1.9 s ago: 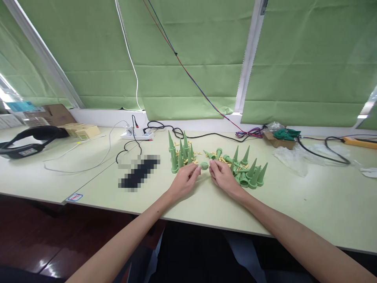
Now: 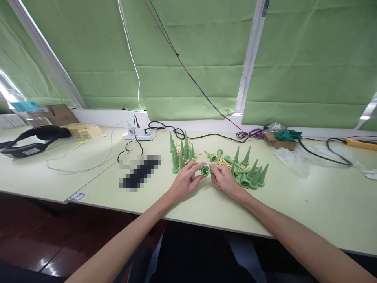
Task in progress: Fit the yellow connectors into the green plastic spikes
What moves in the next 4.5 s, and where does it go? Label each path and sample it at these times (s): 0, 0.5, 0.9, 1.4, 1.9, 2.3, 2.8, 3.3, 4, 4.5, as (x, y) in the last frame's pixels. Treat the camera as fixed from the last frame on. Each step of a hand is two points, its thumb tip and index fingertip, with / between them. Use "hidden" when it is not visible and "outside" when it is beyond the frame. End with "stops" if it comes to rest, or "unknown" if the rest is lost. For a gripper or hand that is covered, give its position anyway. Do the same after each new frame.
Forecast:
left hand: (203, 175)/(206, 166) (197, 166)/(194, 179) (202, 171)/(196, 179) (205, 177)/(205, 175) (200, 169)/(200, 174) (202, 169)/(196, 178) (206, 176)/(205, 166) (205, 177)/(208, 163) (198, 168)/(197, 175) (203, 172)/(197, 178)

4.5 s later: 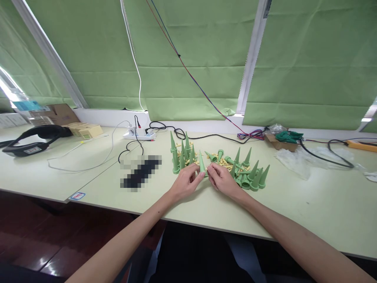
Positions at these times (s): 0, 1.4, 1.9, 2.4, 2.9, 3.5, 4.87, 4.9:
left hand: (204, 172)/(198, 179) (202, 170)/(197, 179) (207, 177)/(200, 176) (206, 177)/(207, 168) (206, 177)/(199, 180) (200, 167)/(204, 186) (207, 179)/(206, 174) (206, 179)/(206, 174)

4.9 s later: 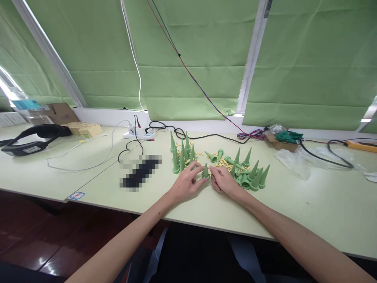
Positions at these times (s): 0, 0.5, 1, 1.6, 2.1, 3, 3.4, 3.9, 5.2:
left hand: (207, 179)/(207, 174) (201, 168)/(201, 179) (204, 172)/(198, 180) (207, 175)/(195, 179) (206, 177)/(208, 165) (199, 167)/(196, 179) (203, 171)/(197, 180) (204, 177)/(204, 180) (205, 171)/(200, 181)

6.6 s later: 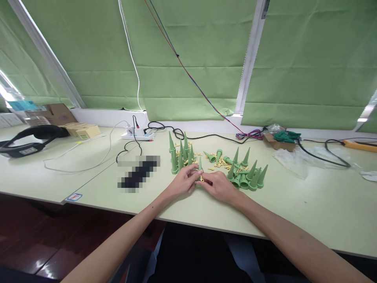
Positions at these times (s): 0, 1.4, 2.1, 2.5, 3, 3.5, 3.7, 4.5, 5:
small yellow connector piece: hidden hidden hidden hidden hidden hidden (206, 157) (202, 168) (201, 168)
left hand: (204, 172)/(202, 176) (200, 170)/(197, 174) (196, 170)/(192, 178) (206, 184)/(198, 192) unknown
right hand: (198, 183)/(207, 188) (200, 177)/(212, 184) (209, 160)/(206, 159) (209, 152)/(203, 154) (208, 154)/(204, 156) (211, 157)/(202, 156) (213, 167)/(204, 166) (206, 168)/(201, 168) (206, 167)/(201, 170)

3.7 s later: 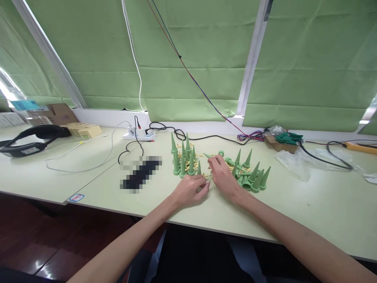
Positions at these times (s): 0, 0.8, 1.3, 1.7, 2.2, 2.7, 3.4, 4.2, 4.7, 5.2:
small yellow connector piece: (209, 158) (204, 169) (204, 169) (205, 169) (210, 164) hidden hidden hidden hidden hidden
left hand: (208, 184)/(201, 192) (204, 177)/(205, 175) (202, 174)/(202, 177) (199, 170)/(199, 173) (201, 170)/(198, 167) (200, 169)/(200, 167) (204, 172)/(196, 181) stops
right hand: (215, 168)/(206, 167) (208, 169)/(203, 169) (209, 168)/(204, 171) (207, 170)/(204, 172) (212, 164)/(210, 169) (207, 167)/(207, 172) stops

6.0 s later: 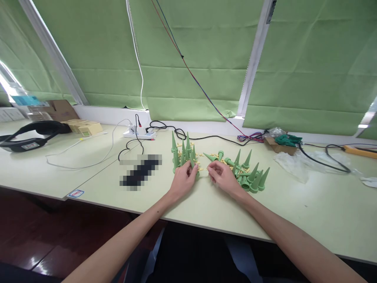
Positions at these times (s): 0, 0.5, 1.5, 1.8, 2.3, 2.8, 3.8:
left hand: (198, 166)/(192, 174) (199, 166)/(192, 174) (205, 175)/(197, 181) (205, 177)/(203, 180) (204, 176)/(205, 175) stops
right hand: (207, 168)/(209, 171) (208, 167)/(209, 171) (206, 170)/(208, 177) (206, 169)/(213, 181) (207, 167)/(210, 176) stops

